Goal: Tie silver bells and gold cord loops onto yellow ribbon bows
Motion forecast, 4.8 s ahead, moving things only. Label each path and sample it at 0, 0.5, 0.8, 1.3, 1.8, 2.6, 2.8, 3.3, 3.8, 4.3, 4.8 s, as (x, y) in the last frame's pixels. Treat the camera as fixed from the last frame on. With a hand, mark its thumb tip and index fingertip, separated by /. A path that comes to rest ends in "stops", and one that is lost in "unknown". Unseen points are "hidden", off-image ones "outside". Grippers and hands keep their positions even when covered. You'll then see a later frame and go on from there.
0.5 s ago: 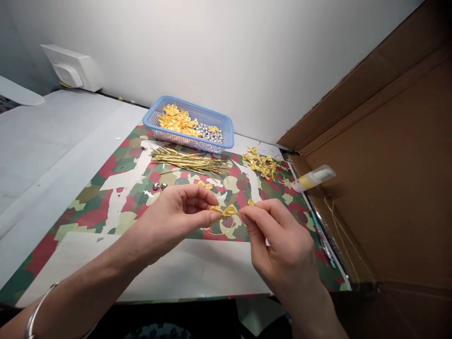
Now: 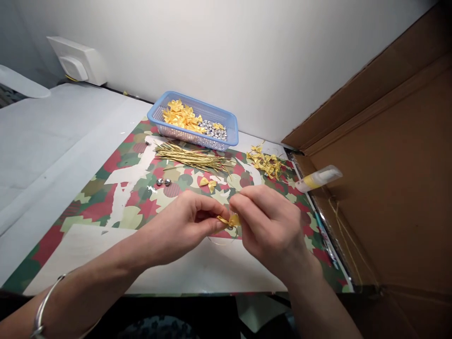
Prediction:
yellow ribbon bow with silver bell and gold loop: (230, 220) (227, 222) (229, 220) (231, 217) (233, 213) (229, 207) (229, 208) (228, 213) (227, 216) (230, 216) (233, 217)
sewing needle with yellow thread: hidden (232, 205) (233, 207) (240, 203) (241, 201) (238, 198) hidden hidden hidden (252, 193) (245, 221)
left hand: (232, 220)/(235, 236) (236, 217)/(236, 215) (238, 222)/(242, 223) (234, 220)/(229, 206) (236, 209)/(237, 221) (223, 207)/(229, 215) (224, 210)/(229, 217) (226, 215)/(228, 219) (227, 212)/(230, 217) stops
right hand: (243, 203)/(231, 212) (233, 215)/(235, 228) (237, 209)/(235, 226) (241, 209)/(238, 224) (242, 208)/(238, 220) (238, 203)/(235, 217) (235, 203)/(236, 220) (229, 209)/(228, 220) (229, 208)/(226, 222) (265, 198)/(251, 196) (257, 226)/(247, 225)

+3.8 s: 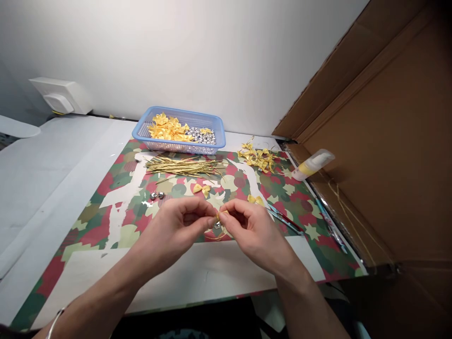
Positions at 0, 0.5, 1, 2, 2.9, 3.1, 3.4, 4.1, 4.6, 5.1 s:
yellow ribbon bow with silver bell and gold loop: (218, 219) (221, 219) (223, 219) (225, 223) (225, 230) (226, 231) (228, 235) (231, 239) (232, 238) (234, 243)
sewing needle with yellow thread: hidden (237, 193) (231, 222) hidden hidden hidden (224, 220) (226, 226) stops
left hand: (217, 216)/(222, 220) (218, 216)/(219, 218) (217, 217)/(219, 218) (217, 220)/(220, 226) (219, 226)/(225, 231) (219, 227)/(226, 233) (219, 226)/(224, 234) (221, 232)/(227, 241) (222, 233)/(228, 240) (224, 234)/(230, 246)
right hand: (219, 211)/(218, 225) (250, 196)/(236, 196) (244, 226)/(231, 226) (245, 220)/(230, 224) (247, 214)/(232, 224) (245, 213)/(230, 224) (237, 213)/(227, 226) (236, 219)/(227, 233) (238, 216)/(229, 232) (233, 224)/(228, 234)

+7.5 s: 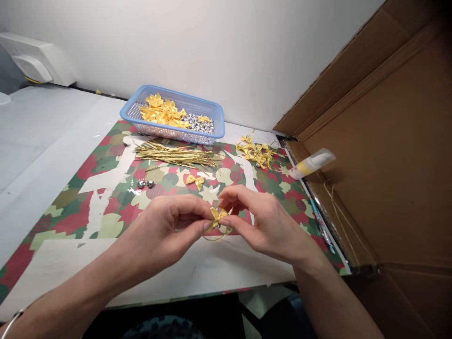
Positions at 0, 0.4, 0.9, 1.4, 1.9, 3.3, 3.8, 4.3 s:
yellow ribbon bow with silver bell and gold loop: (218, 218) (216, 215) (213, 207) (215, 207) (209, 210) (208, 210) (210, 199) (216, 205)
left hand: (209, 220)/(219, 225) (205, 214)/(212, 225) (207, 205)/(205, 215) (207, 204)/(209, 199) (207, 204)/(210, 204) (209, 208)/(212, 212) (204, 200)/(206, 202) (210, 204)/(215, 194)
right hand: (224, 216)/(220, 207) (223, 212)/(219, 208) (227, 198)/(215, 194) (233, 207)/(230, 214) (234, 217)/(211, 224) (222, 216)/(206, 223) unknown

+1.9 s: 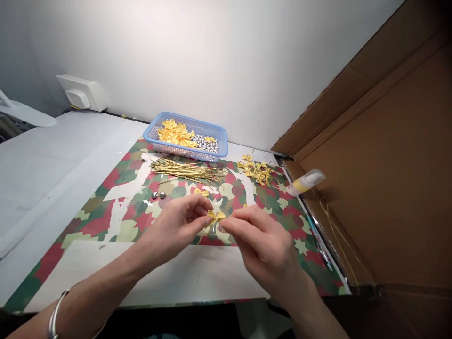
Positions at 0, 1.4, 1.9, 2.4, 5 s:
left hand: (214, 214)/(215, 214) (216, 216)/(218, 220) (211, 209)/(212, 212) (216, 212)/(221, 205) unknown
right hand: (237, 224)/(218, 229) (227, 222)/(214, 228) unknown

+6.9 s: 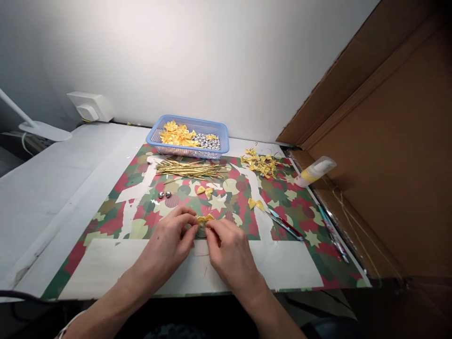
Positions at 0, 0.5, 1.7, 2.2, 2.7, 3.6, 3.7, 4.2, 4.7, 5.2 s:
yellow ribbon bow with silver bell and gold loop: (204, 220) (203, 221) (197, 227) (195, 227) (192, 228) (192, 231) (191, 231) (195, 227) (194, 221) (191, 224)
sewing needle with yellow thread: hidden hidden hidden hidden hidden hidden hidden (207, 209) (209, 208) (215, 221)
left hand: (196, 222)/(200, 230) (197, 222)/(200, 228) (188, 218)/(190, 226) (189, 223)/(194, 219) (186, 224)/(192, 222) (186, 227)/(191, 221) (186, 228)/(191, 220) (187, 231)/(192, 225) (178, 221)/(184, 223) (193, 224)/(195, 228)
right hand: (211, 228)/(203, 234) (213, 225)/(202, 231) (212, 220)/(203, 224) (206, 224)/(198, 230) (199, 231)/(194, 237) (199, 229)/(187, 227) (197, 230)/(186, 229) (208, 202)/(210, 209) (223, 187)/(225, 193) (231, 204)/(235, 209)

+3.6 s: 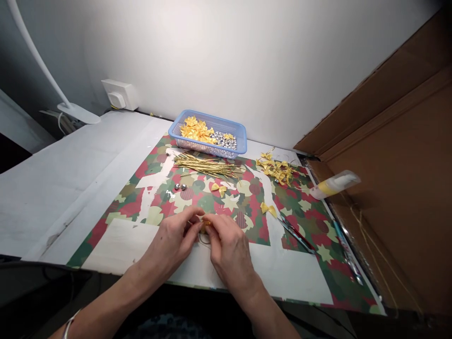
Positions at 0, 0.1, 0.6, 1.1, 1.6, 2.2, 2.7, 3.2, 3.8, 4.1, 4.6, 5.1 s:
yellow ribbon bow with silver bell and gold loop: (206, 225) (205, 225) (209, 222) (208, 217) (206, 218) (203, 222) (207, 222) (225, 227) (217, 240) (221, 252) (224, 255) (223, 251)
thread snips with red and teal handles: (297, 234) (297, 234) (297, 234) (297, 234) (297, 234) (297, 234) (297, 234) (298, 231) (362, 224) (311, 225) (253, 254) (250, 249)
sewing needle with yellow thread: hidden hidden (223, 206) (224, 206) (231, 219) (285, 218) (319, 228) (323, 230) (328, 233) hidden hidden hidden
left hand: (201, 220)/(205, 216) (200, 221)/(205, 214) (201, 224)/(206, 220) (193, 213)/(198, 217) (208, 218)/(208, 223) (202, 219)/(204, 227) (205, 220)/(207, 226) (228, 231)/(230, 226) (225, 240)/(229, 246) (229, 251)/(231, 259) (234, 257)/(233, 257) (230, 256)/(232, 254)
right hand: (212, 225)/(201, 221) (211, 225)/(200, 222) (224, 199)/(224, 207) (240, 187)/(241, 193) (250, 205)/(252, 211) (313, 211)/(315, 212) (352, 225)/(357, 230) (297, 235)/(296, 232) (341, 225)/(347, 221) (312, 229)/(304, 218) (260, 251)/(251, 240) (256, 248)/(249, 238)

